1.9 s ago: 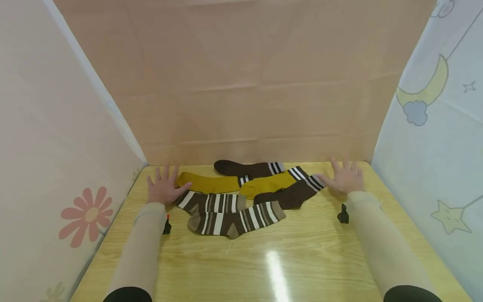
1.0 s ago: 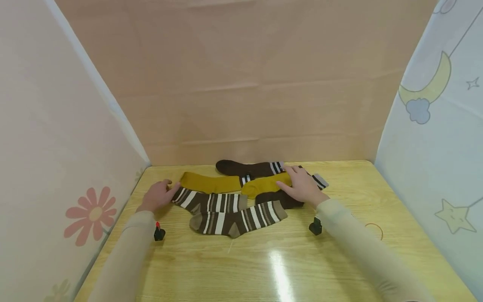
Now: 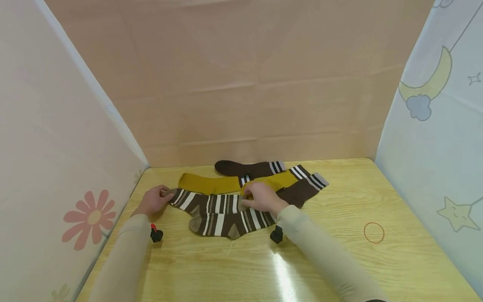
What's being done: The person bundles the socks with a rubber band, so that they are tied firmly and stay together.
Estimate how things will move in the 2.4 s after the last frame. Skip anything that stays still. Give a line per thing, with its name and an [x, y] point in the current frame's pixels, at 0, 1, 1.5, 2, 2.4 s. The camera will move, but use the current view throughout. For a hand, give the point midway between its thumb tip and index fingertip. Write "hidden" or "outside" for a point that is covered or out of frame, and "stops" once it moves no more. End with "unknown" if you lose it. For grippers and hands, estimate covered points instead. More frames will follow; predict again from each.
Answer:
right hand: [246, 202] [248, 207] [246, 199] [245, 189] [250, 185]

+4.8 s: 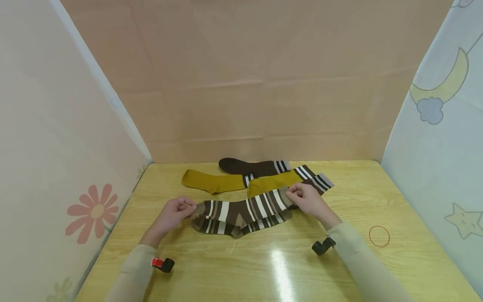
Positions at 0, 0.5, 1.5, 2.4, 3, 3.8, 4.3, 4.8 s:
left hand: [197, 210] [197, 217] [198, 219] [198, 215] [206, 208] [240, 205] [255, 204] [264, 200]
right hand: [292, 195] [290, 203] [290, 210] [290, 212] [293, 211] [312, 198] [322, 189] [329, 182]

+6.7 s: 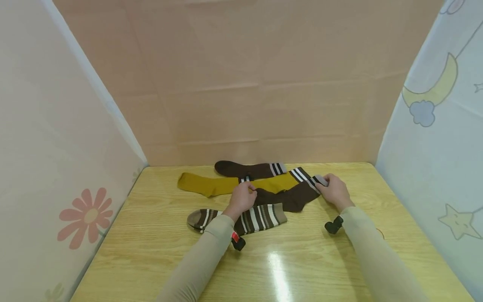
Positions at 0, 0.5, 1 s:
left hand: [260, 193] [256, 191] [250, 188]
right hand: [325, 184] [322, 179] [323, 173]

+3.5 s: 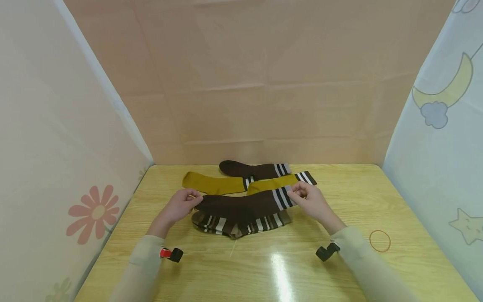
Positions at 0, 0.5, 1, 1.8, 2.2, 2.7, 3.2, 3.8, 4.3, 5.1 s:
dark brown sock with gray-striped cuff: [246, 206] [241, 216] [240, 219] [240, 220] [240, 220] [242, 219] [245, 216] stops
left hand: [203, 201] [200, 208] [200, 212] [200, 215] [201, 215] [204, 216] [207, 214] [208, 206] [213, 200] [221, 174]
right hand: [294, 195] [289, 205] [287, 212] [287, 213] [286, 213] [287, 211] [290, 207] [291, 199] [292, 195] [296, 179]

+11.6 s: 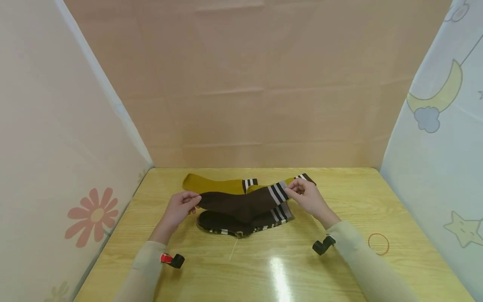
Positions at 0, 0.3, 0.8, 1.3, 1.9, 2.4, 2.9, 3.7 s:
dark brown sock with gray-striped cuff: [244, 204] [243, 208] [244, 216] stops
left hand: [202, 199] [201, 204] [202, 209] [203, 215] [204, 216] [205, 216] [206, 215] [208, 205]
right hand: [291, 192] [290, 195] [290, 201] [290, 208] [290, 210] [291, 211] [291, 212] [298, 206]

